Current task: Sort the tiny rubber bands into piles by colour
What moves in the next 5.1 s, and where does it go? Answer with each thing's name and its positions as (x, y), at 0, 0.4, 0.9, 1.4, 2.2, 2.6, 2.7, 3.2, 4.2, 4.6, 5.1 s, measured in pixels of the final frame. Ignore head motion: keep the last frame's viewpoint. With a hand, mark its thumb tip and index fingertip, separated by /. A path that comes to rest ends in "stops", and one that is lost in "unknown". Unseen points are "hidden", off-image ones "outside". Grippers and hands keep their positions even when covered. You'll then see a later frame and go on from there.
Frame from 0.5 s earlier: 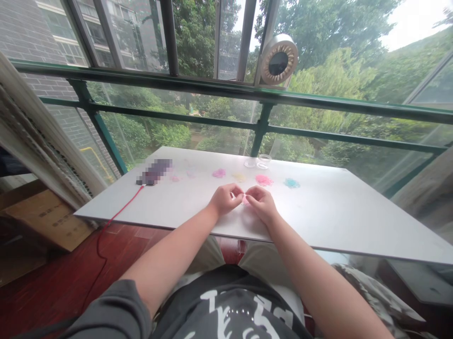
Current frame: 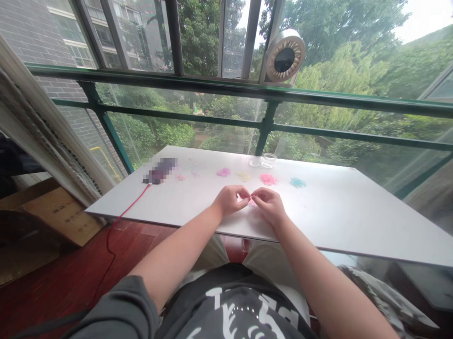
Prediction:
tiny purple rubber band: (251, 197) (250, 196) (249, 196) (249, 196) (249, 195) (247, 190) (246, 190) (249, 184) (249, 184) (249, 187) (247, 188)
left hand: (249, 200)/(250, 199) (247, 198)/(249, 197) (249, 199)/(249, 197) (248, 199)/(248, 198) (245, 197)/(245, 199) (244, 193)/(243, 195) (243, 194)/(242, 196) (247, 183)/(245, 187) (248, 181)/(247, 188) (250, 186)/(248, 190) (247, 188)/(247, 190)
right hand: (252, 197)/(253, 199) (252, 198)/(253, 197) (251, 197)/(252, 198) (250, 197)/(252, 197) (265, 187)/(268, 189) (255, 193)/(255, 194) (254, 192)/(255, 193) (256, 185)/(258, 188) (252, 186)/(251, 188) (251, 186)/(251, 189) (249, 189)/(249, 192)

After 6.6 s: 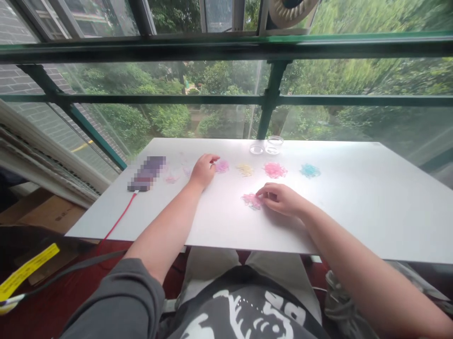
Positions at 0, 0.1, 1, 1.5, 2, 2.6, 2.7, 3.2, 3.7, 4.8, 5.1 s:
left hand: (213, 166)/(219, 160) (214, 165)/(220, 160) (258, 200)/(256, 185) (259, 202)/(258, 189) (252, 194)/(254, 192) (253, 193)/(254, 193) (252, 193)/(254, 193) (248, 191)/(250, 191) (249, 191)/(251, 191) (253, 194)/(253, 192) (253, 195)/(253, 194)
right hand: (266, 200)/(257, 198) (265, 201)/(256, 198) (262, 198)/(259, 198) (261, 193)/(261, 193) (257, 196)/(257, 196) (260, 196)/(260, 196) (260, 195)/(261, 195) (259, 193)/(260, 193) (261, 189)/(265, 193) (255, 196)/(256, 195) (259, 193)/(258, 194)

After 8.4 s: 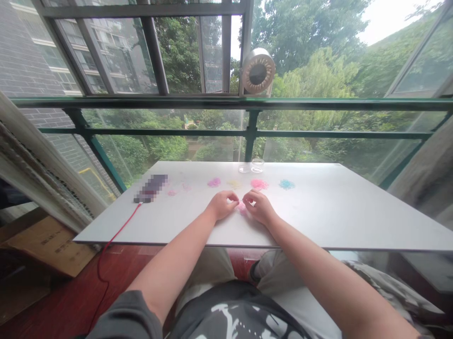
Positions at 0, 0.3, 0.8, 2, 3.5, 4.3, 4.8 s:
tiny purple rubber band: (241, 202) (241, 202) (240, 199) (239, 202) hidden (212, 181) (213, 178)

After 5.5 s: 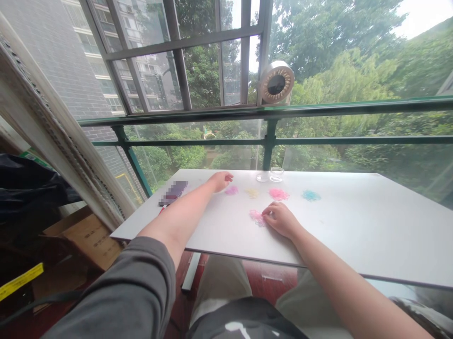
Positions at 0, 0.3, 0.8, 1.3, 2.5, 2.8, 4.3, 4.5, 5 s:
tiny pink rubber band: hidden hidden hidden (260, 215) (259, 204) stops
left hand: (228, 184)/(233, 178) (247, 204)/(249, 202) (250, 211)/(252, 209) (251, 210)/(251, 211) (258, 204)/(257, 207) (256, 205)/(256, 208) (259, 208)/(260, 209) stops
right hand: (266, 215)/(263, 217) (265, 215)/(263, 217) (267, 212)/(264, 215) (266, 216)/(260, 217) (262, 204)/(260, 207) (263, 206)/(261, 208) stops

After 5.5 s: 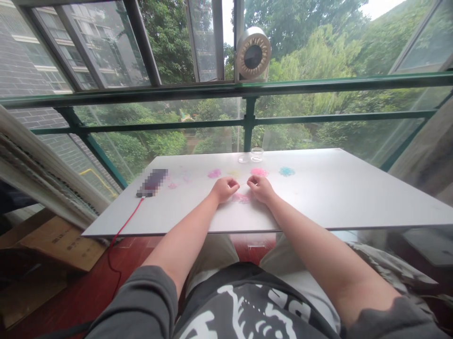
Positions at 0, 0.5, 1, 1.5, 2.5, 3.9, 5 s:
tiny pink rubber band: (243, 185) (246, 181) (246, 181) (245, 184) (244, 186) (262, 171) hidden
right hand: (249, 184)/(248, 185) (252, 181)/(250, 184) (252, 182)/(250, 184) (250, 183)/(248, 185) (248, 185)/(247, 186) (266, 172)/(262, 174) (250, 196)/(247, 195)

